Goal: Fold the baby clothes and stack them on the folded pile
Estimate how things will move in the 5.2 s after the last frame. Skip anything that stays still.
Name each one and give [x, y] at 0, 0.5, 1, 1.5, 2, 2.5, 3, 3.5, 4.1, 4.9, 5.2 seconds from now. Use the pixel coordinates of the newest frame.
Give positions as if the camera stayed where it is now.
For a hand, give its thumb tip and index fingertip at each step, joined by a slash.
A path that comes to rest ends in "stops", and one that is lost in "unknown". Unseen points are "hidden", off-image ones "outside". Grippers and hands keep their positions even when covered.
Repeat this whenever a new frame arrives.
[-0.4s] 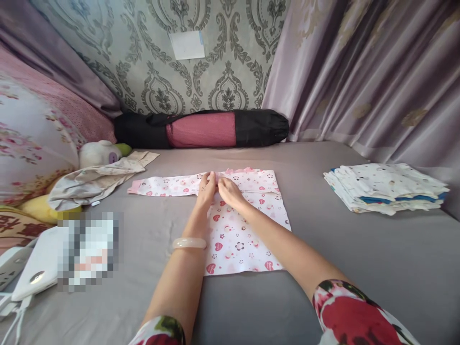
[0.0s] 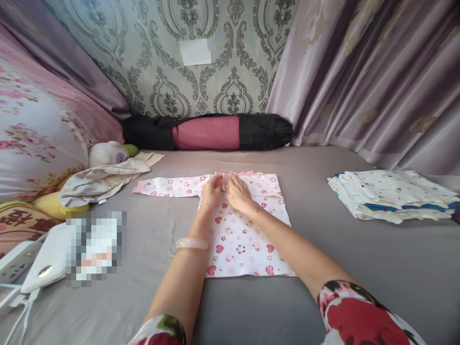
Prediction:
left hand: [221, 184]/[225, 177] [225, 188]/[229, 183] [226, 190]/[229, 186] [228, 189]/[231, 185] [225, 188]/[229, 183] [227, 190]/[226, 183] [230, 190]/[226, 183] [227, 188]/[221, 181] [227, 187]/[222, 180] [219, 188]/[223, 187] [217, 191]/[221, 183]
right hand: [228, 187]/[226, 178] [231, 189]/[237, 179] [263, 186]/[272, 177] [266, 179]/[268, 171] [274, 172]/[275, 177] [279, 175]/[277, 176] [253, 181]/[259, 173] [259, 179]/[267, 171] [253, 177]/[261, 170] [227, 182]/[230, 172] [226, 183]/[228, 174]

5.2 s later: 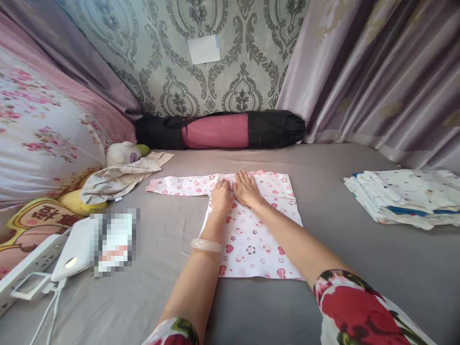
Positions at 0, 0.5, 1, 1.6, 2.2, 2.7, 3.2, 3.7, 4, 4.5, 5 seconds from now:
left hand: [226, 190]/[230, 182] [220, 184]/[216, 174] [228, 182]/[228, 176] [239, 190]/[235, 183] [239, 190]/[233, 181] [239, 189]/[238, 183] [236, 188]/[229, 179] [234, 188]/[229, 181] [227, 189]/[228, 180] [226, 185]/[228, 183] [166, 181]/[163, 178]
right hand: [235, 182]/[237, 173] [224, 186]/[222, 176] [235, 181]/[234, 172] [256, 182]/[263, 172] [274, 183]/[282, 175] [261, 181]/[262, 172] [261, 182]/[262, 172] [266, 182]/[272, 173] [236, 185]/[235, 176] [233, 184]/[233, 176] [223, 183]/[216, 179]

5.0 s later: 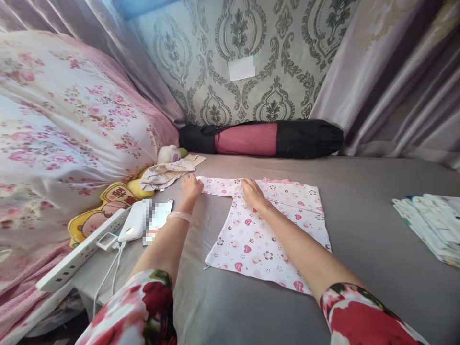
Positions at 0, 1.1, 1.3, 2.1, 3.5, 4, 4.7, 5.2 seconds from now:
left hand: [197, 180]/[195, 177] [191, 164]/[187, 162] [198, 150]/[193, 148] [273, 172]/[271, 177] [248, 197]/[250, 187] [267, 195]/[271, 188] stops
right hand: [246, 188]/[240, 183] [236, 187]/[241, 179] [233, 187]/[240, 180] [297, 187]/[285, 186] [301, 195]/[304, 188] [285, 195]/[279, 185] [272, 195]/[271, 191] [271, 194]/[272, 186]

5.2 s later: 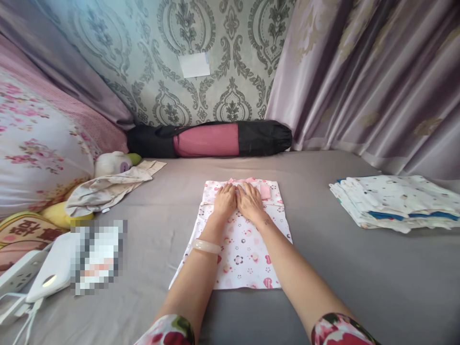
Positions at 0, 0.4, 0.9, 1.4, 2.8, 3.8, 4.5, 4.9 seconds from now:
left hand: [233, 193]/[237, 188] [229, 190]/[222, 183] [221, 188]/[215, 184] [216, 189]/[210, 183] [234, 194]/[238, 190] [231, 191]/[224, 184] [225, 190]/[215, 184] [239, 194]/[238, 185]
right hand: [238, 194]/[238, 185] [243, 192]/[249, 183] [259, 189]/[264, 182] [263, 188]/[273, 183] [238, 195]/[237, 186] [249, 192]/[252, 183] [262, 190]/[268, 184] [250, 190]/[251, 181]

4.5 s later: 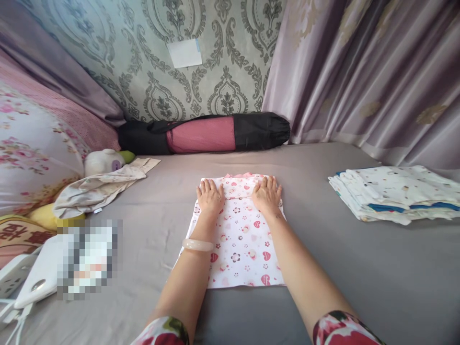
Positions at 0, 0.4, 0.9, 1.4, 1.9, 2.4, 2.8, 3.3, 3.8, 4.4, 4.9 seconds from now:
white baby shirt with pink print: [236, 228] [236, 229] [236, 224] [236, 224] [238, 231] [236, 232] [238, 231] [235, 214] [235, 198] [236, 193] [237, 194]
left hand: [221, 186]/[211, 180] [236, 189]/[234, 180] [237, 191]/[234, 182] [222, 221]/[223, 205] [223, 265]/[229, 250] [232, 277]/[235, 274] [186, 270]/[200, 265] [182, 218]/[183, 222] [194, 185]/[197, 182] [198, 179]/[198, 178] [197, 180]/[196, 181]
right hand: [259, 185]/[266, 178] [247, 185]/[248, 176] [243, 188]/[246, 179] [250, 232]/[246, 212] [252, 279]/[236, 258] [262, 284]/[251, 276] [301, 267]/[284, 268] [286, 219]/[288, 226] [276, 187]/[276, 187] [273, 181]/[273, 181] [275, 184]/[275, 182]

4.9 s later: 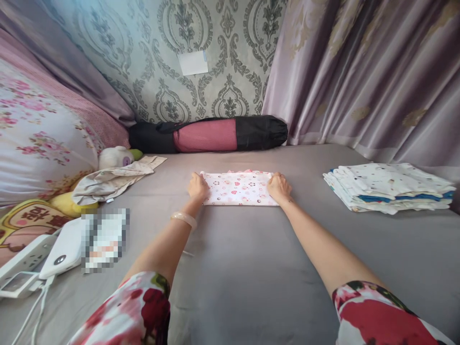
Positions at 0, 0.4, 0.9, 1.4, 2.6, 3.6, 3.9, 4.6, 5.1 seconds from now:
left hand: [201, 175]/[200, 176] [199, 178]/[198, 177] [235, 185]/[234, 175] [235, 186]/[233, 178] [220, 183]/[213, 177] [214, 183]/[208, 177] [214, 182]/[208, 177] [217, 182]/[212, 177] [238, 188]/[233, 179]
right hand: [273, 179]/[274, 178] [275, 178]/[275, 176] [237, 186]/[234, 176] [238, 186]/[235, 178] [251, 183]/[252, 175] [263, 180]/[266, 174] [263, 180]/[265, 173] [254, 182]/[257, 174] [246, 183]/[248, 174]

